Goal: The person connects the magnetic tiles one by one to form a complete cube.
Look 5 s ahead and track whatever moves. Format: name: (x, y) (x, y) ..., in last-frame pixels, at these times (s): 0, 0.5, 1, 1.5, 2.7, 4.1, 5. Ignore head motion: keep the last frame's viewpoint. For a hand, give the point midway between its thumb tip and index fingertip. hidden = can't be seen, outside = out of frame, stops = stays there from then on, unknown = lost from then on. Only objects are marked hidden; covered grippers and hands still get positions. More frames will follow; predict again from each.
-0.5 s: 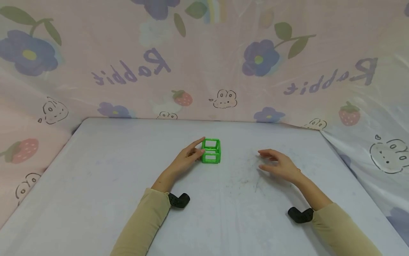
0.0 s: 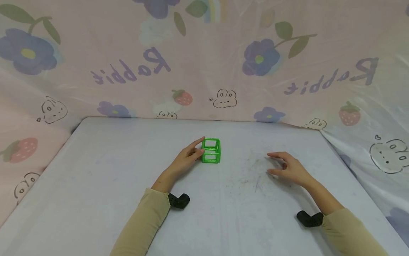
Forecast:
orange square magnetic tile: (291, 171) (291, 171) (291, 171) (291, 172) (287, 172) (250, 155) (232, 147)
right hand: (271, 164) (279, 168) (285, 171) (290, 173) (289, 174) (251, 156) (232, 148)

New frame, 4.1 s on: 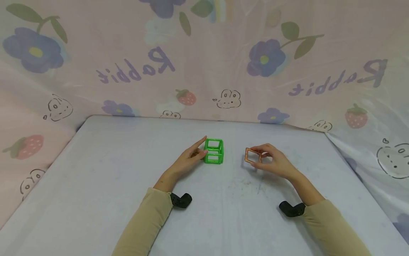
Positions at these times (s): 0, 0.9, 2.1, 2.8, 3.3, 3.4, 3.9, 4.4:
orange square magnetic tile: (253, 156) (235, 148) (219, 144) (215, 144) stops
right hand: (255, 158) (235, 149) (219, 145) (215, 145) stops

